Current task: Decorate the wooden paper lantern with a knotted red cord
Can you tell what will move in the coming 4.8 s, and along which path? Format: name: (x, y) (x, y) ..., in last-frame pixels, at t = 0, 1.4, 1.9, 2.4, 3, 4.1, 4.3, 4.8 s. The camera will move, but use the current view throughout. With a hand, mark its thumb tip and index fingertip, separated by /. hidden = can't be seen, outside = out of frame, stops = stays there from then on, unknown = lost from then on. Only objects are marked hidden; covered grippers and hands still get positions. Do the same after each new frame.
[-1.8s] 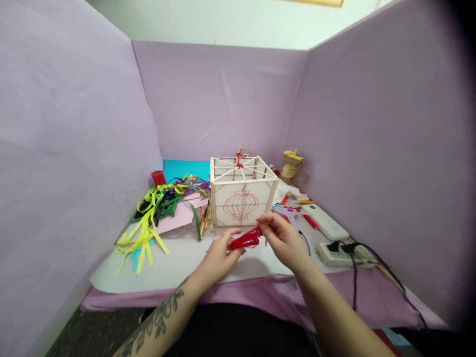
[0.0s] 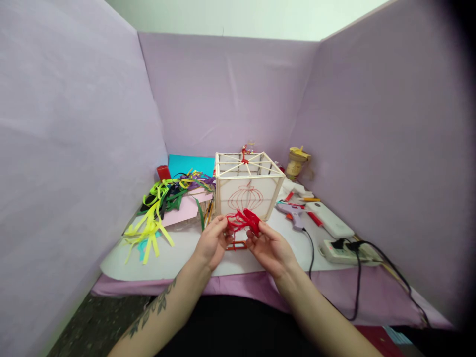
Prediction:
red cord bundle: (246, 220) (230, 223) (253, 224) (255, 227) (247, 213) (252, 221) (250, 224) (261, 237)
left hand: (230, 218)/(227, 221) (242, 206)/(241, 199) (239, 201)/(239, 195) (242, 239)/(246, 225) (230, 213)/(233, 224) (220, 214)/(223, 209) (219, 213)/(220, 210) (228, 225)/(222, 207)
right hand: (258, 222)/(252, 223) (249, 223)/(252, 210) (264, 216)/(249, 204) (273, 205)/(261, 197) (278, 209)/(268, 203) (276, 209)/(277, 214) (272, 214)/(276, 220) (271, 220)/(267, 226)

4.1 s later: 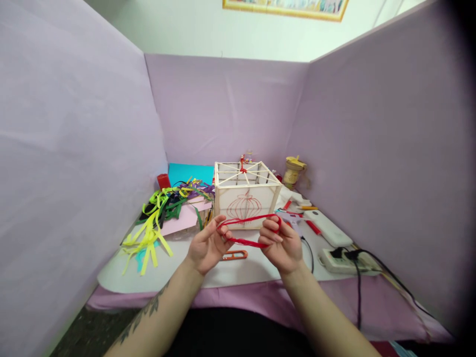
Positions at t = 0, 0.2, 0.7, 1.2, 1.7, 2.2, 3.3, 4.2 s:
red cord bundle: (251, 230) (249, 233) (259, 246) (249, 242) (235, 243) (237, 248) (258, 237) (294, 227)
left hand: (220, 223)/(223, 218) (218, 222)/(219, 219) (227, 234)/(221, 216) (236, 229)/(241, 223) (236, 227)/(236, 224) (233, 234)/(234, 225) (186, 215)/(191, 209) unknown
right hand: (274, 218)/(275, 223) (271, 223)/(274, 229) (269, 229)/(266, 235) (257, 239)/(253, 232) (248, 248)/(251, 239) (251, 237)/(246, 242) (315, 238)/(308, 250) (364, 216)/(369, 218)

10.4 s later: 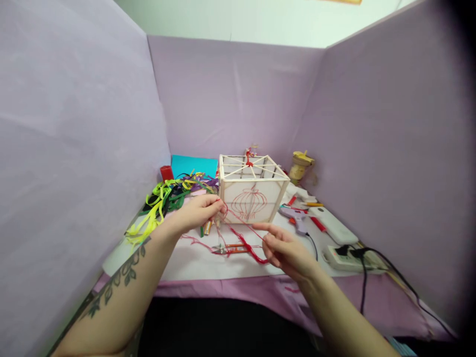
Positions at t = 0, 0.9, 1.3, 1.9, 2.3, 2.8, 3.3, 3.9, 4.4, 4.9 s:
thin red cord strand: (239, 219) (260, 211) (255, 228) (238, 229) (251, 229) (255, 230) (238, 235) (250, 233) (297, 226) (255, 244)
left hand: (228, 204)/(220, 215) (224, 213)/(225, 214) (244, 224)/(244, 231) (236, 227)/(235, 234) (228, 231)/(228, 238) (225, 228)/(226, 233) (231, 236)/(234, 236) (231, 236)/(233, 242) (159, 217)/(150, 218) (143, 232)/(138, 229)
right hand: (263, 237)/(253, 231) (292, 215)/(294, 225) (269, 236)/(271, 241) (271, 238)/(270, 227) (271, 227)/(272, 232) (284, 232)/(283, 235) (246, 239)/(244, 244) (267, 228)/(267, 230) unknown

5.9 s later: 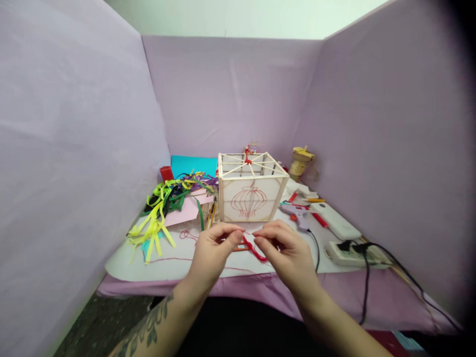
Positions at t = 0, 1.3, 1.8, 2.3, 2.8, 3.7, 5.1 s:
thin red cord strand: (248, 233) (250, 237) (255, 234) (246, 242) (250, 242) (262, 240) (256, 235)
left hand: (244, 232)/(244, 233) (234, 229)/(237, 226) (246, 221)/(242, 231) (230, 212)/(225, 223) (241, 227)/(242, 236) (253, 231)/(251, 237) (243, 224)/(242, 230)
right hand: (257, 237)/(254, 239) (266, 233)/(265, 238) (269, 232)/(269, 235) (270, 254)/(270, 260) (259, 245)/(260, 252) (274, 228)/(274, 234) (268, 215)/(266, 218)

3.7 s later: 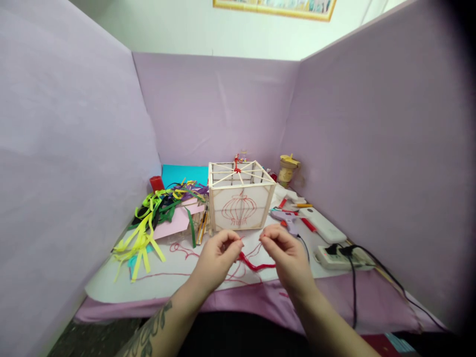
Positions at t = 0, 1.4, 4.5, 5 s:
thin red cord strand: (251, 250) (245, 246) hidden (243, 118)
left hand: (242, 241)/(241, 248) (232, 235)/(231, 240) (262, 156)/(254, 122) (158, 222)/(165, 226)
right hand: (262, 237)/(263, 244) (256, 224)/(255, 227) unknown

